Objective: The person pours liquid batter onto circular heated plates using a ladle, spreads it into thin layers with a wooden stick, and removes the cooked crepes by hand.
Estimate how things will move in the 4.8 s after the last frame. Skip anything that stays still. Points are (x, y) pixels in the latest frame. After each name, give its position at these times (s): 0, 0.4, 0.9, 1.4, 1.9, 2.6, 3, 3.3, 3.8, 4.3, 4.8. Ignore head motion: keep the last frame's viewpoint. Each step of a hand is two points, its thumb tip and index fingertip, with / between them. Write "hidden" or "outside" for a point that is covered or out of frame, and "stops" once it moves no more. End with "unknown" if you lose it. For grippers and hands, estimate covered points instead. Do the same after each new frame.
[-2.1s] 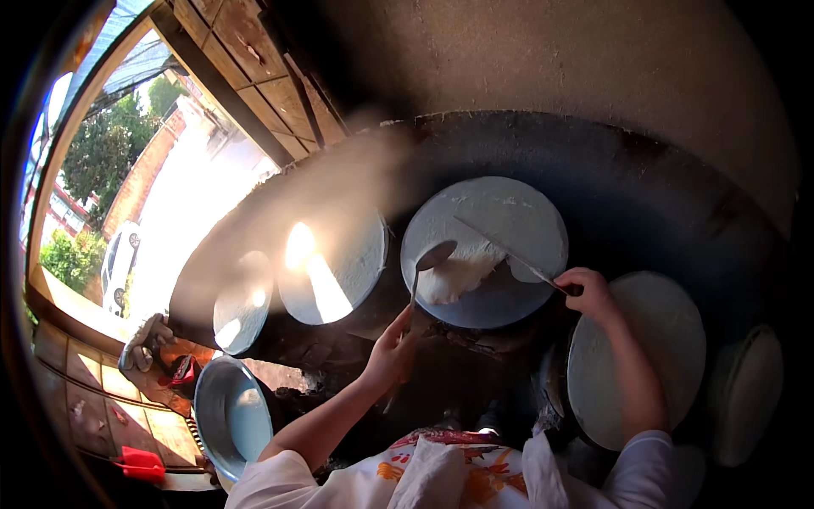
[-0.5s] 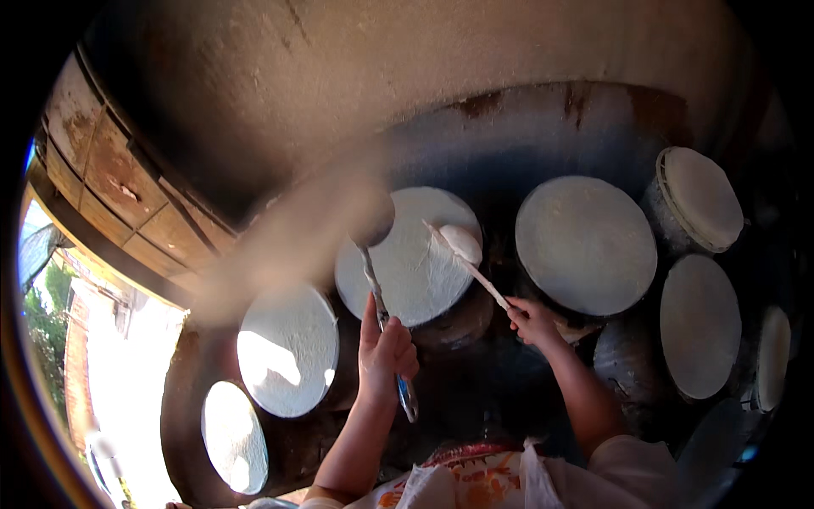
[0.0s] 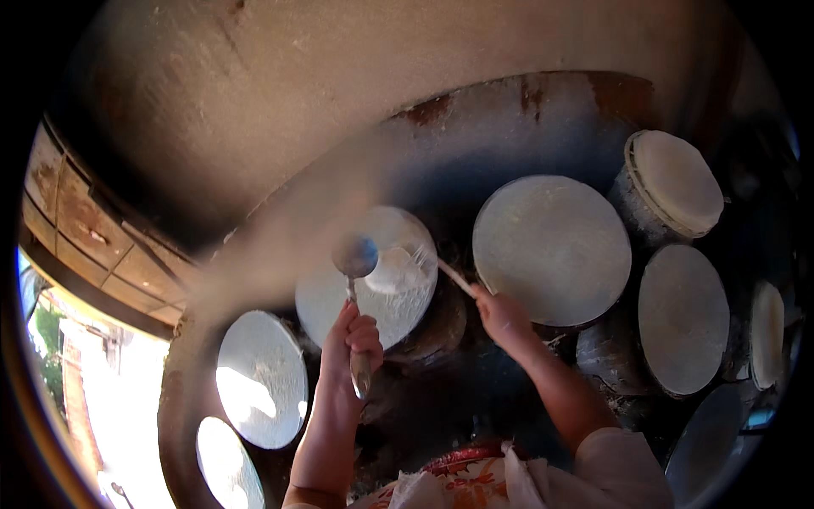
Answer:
metal ladle: (352, 299) (370, 310) (371, 356) hidden (713, 472) (724, 420) (721, 410) (701, 425) (673, 472) (640, 504) (645, 499)
long flat wooden spreading stick: (463, 284) (447, 309) (421, 371) (687, 504) (693, 488) (705, 473) (710, 471) (713, 442) (711, 434) (687, 459) (702, 461)
left hand: (352, 303)/(348, 318) (374, 306)/(371, 305) (362, 344)/(360, 376) unknown
right hand: (480, 301)/(477, 288) (476, 348)/(474, 340) (439, 390)/(436, 374) outside (666, 505)/(677, 499) (676, 501)/(685, 493) (684, 498)/(691, 489) (690, 476)/(698, 464) (698, 466)/(698, 459) (685, 488)/(688, 479) (695, 487)/(699, 476)

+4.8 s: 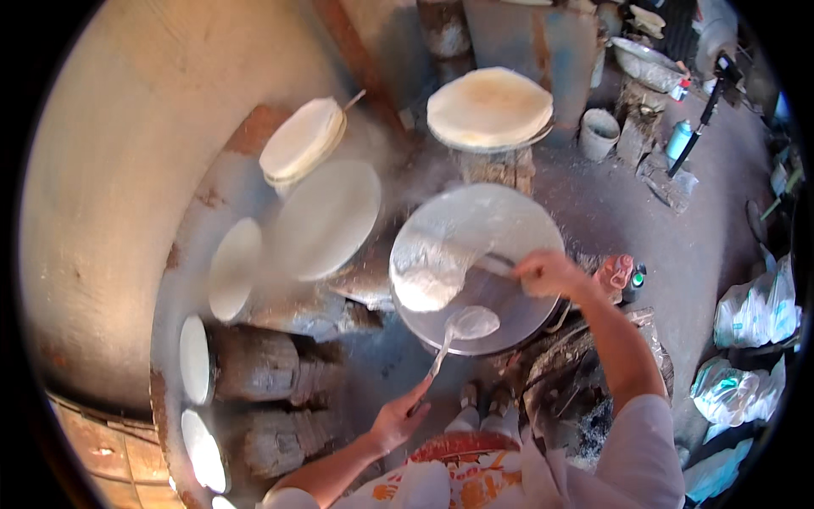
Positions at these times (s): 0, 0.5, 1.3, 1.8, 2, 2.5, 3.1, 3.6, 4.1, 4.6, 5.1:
metal ladle: (440, 356) (305, 335) (259, 340) (318, 327) (350, 322) (408, 319) (423, 304) (425, 314) (418, 331) outside outside
long flat wooden spreading stick: (490, 265) (499, 340) (452, 351) (525, 332) (497, 358) (547, 303) (553, 295) (525, 316) (519, 283) (329, 465) (230, 497)
left hand: (424, 418)/(422, 387) (308, 377)/(301, 337) (266, 381)/(254, 338) (328, 388)/(321, 342) (358, 382)/(345, 337) (417, 367)/(403, 319) (425, 335)/(422, 297) (427, 311)/(428, 299) (412, 344)/(402, 366) outside outside
right hand: (531, 286)/(519, 274) (524, 385)/(521, 370) (436, 363)/(447, 354) (521, 369)/(526, 355) (517, 387)/(519, 373) (564, 342)/(563, 330) (555, 358)/(558, 342) (543, 362)/(544, 345) (535, 348)/(536, 355) (376, 462)/(363, 456) (251, 488)/(247, 483)

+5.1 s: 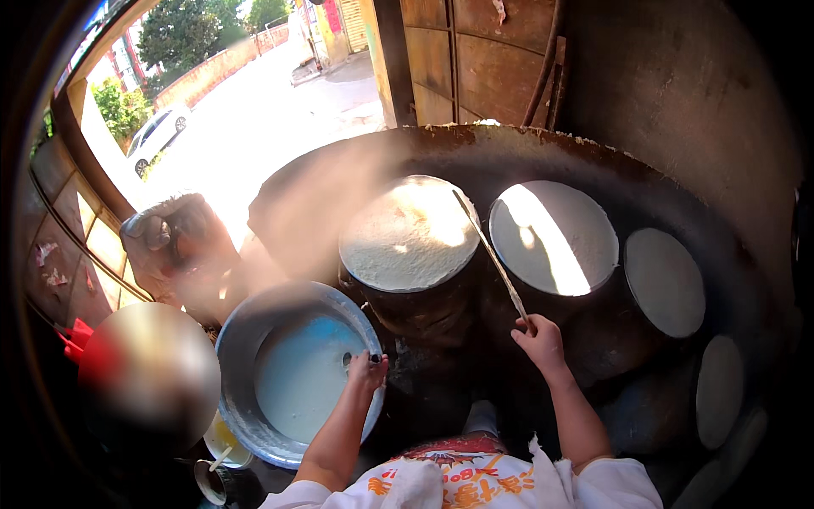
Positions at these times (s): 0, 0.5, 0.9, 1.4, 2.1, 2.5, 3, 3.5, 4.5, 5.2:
metal ladle: (356, 363) (371, 345) (378, 330) stops
long flat wooden spreading stick: (499, 267) (408, 168) (385, 146) (468, 95) (639, 285) (627, 331) (649, 331) (660, 243) hidden hidden
thin round crepe: (408, 233) (408, 233) (407, 205) (476, 153) (573, 228) (600, 216) (625, 201) (653, 154) hidden hidden
thin round crepe: (553, 238) (553, 238) (553, 238) (553, 238) (553, 238) (553, 238) (553, 238) (602, 173) (724, 414) hidden
left hand: (365, 350)/(364, 353) (362, 351)/(356, 354) (342, 239)/(326, 228) (350, 158)/(348, 164) (514, 177)/(513, 167) (570, 307)/(576, 284) (559, 263)/(559, 260) (589, 169)/(584, 162) (735, 335)/(735, 331) (729, 455)/(736, 455)
right hand: (515, 334)/(523, 327) (438, 194)/(443, 188) (441, 176)/(449, 171) (518, 172)/(534, 170) (663, 325)/(669, 309) (656, 379)/(662, 362) (673, 375)/(677, 362) (653, 280)/(656, 284) unknown

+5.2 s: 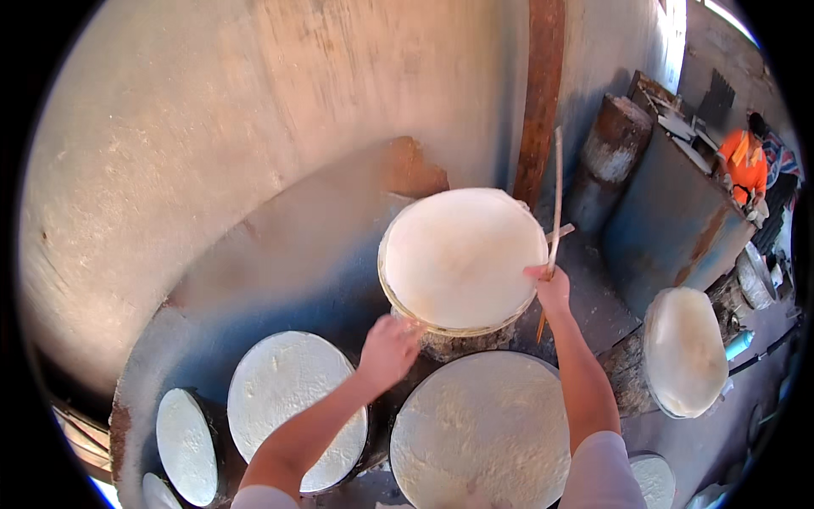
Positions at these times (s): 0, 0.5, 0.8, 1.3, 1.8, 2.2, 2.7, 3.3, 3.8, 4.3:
long flat wooden spreading stick: (555, 232) (568, 206) (322, 240) outside hidden hidden hidden hidden hidden hidden
thin round crepe: (463, 258) (466, 253) (457, 260) (438, 276) stops
left hand: (417, 349)/(425, 330) outside unknown
right hand: (538, 275)/(531, 270) (553, 257)/(549, 250) (397, 406)/(384, 396) outside unknown

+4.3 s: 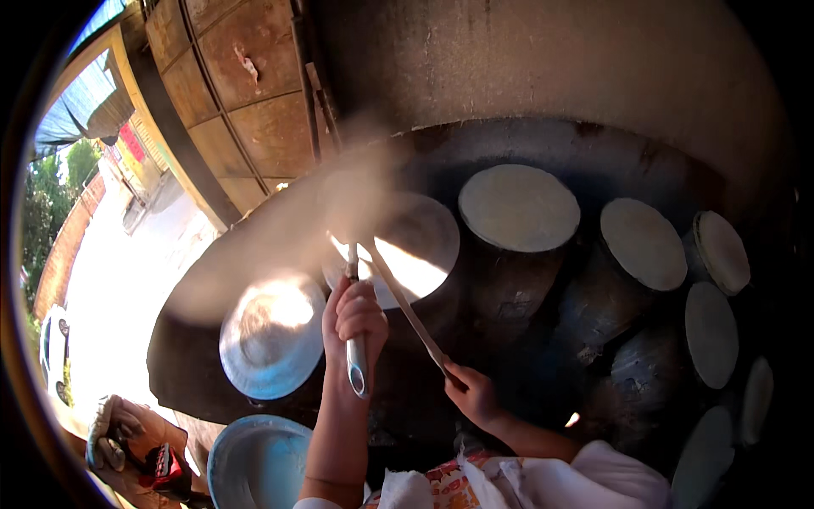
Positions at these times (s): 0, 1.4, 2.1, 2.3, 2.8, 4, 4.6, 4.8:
metal ladle: (352, 274) (348, 264) (356, 279) (367, 272) (363, 266) (373, 298) (315, 297) (282, 324)
long flat wooden spreading stick: (410, 312) (443, 237) (392, 229) (399, 223) (392, 209) (413, 255) (354, 308) (390, 327)
left hand: (343, 275)/(337, 303) (357, 262)/(354, 254) (354, 293)/(358, 303) (367, 286)/(378, 300) (376, 278)/(362, 266) (377, 319)/(374, 302) (332, 315)/(311, 289) (305, 352)/(281, 324)
right hand: (450, 380)/(448, 360) (459, 284)/(454, 271) (431, 250)/(422, 245) (435, 243)/(425, 239) (427, 224)/(415, 221) (450, 240)/(435, 244) (367, 323)/(365, 321) (392, 344)/(395, 333)

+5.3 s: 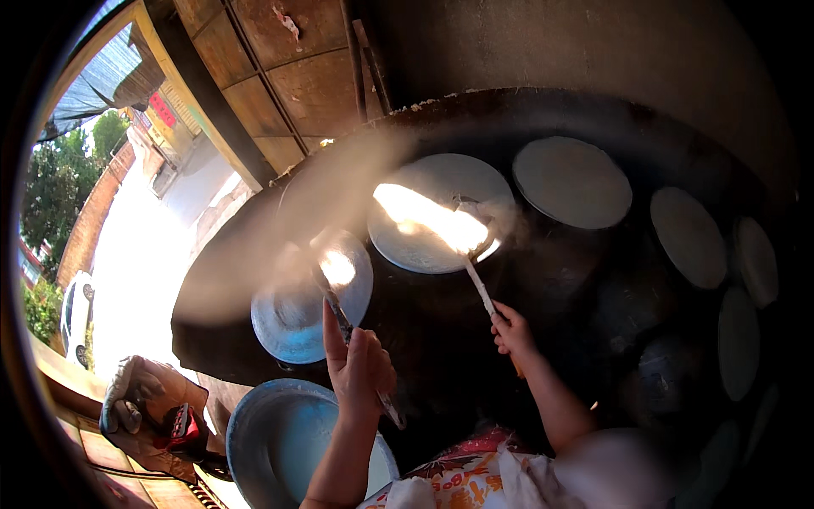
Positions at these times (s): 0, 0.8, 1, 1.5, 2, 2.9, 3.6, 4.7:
metal ladle: (336, 305) (450, 214) (443, 215) (417, 227) (334, 269) (301, 270) (265, 324) (249, 339)
long flat wooden spreading stick: (483, 293) (503, 238) (521, 250) (489, 256) (430, 269) (344, 250) (344, 252) (291, 286)
left hand: (355, 333)/(329, 300) (453, 216)/(450, 211) (449, 215)/(445, 213) (409, 229)/(404, 252) (329, 267)/(323, 284) (308, 281)/(296, 269) (265, 332)/(269, 350) (266, 344)/(250, 337)
right hand: (490, 317)/(488, 304) (517, 257)/(516, 247) (531, 287)/(530, 280) (501, 283)/(503, 267) (449, 321)/(450, 297) (378, 284)/(370, 276) (380, 277)/(372, 272) (333, 272)/(323, 272)

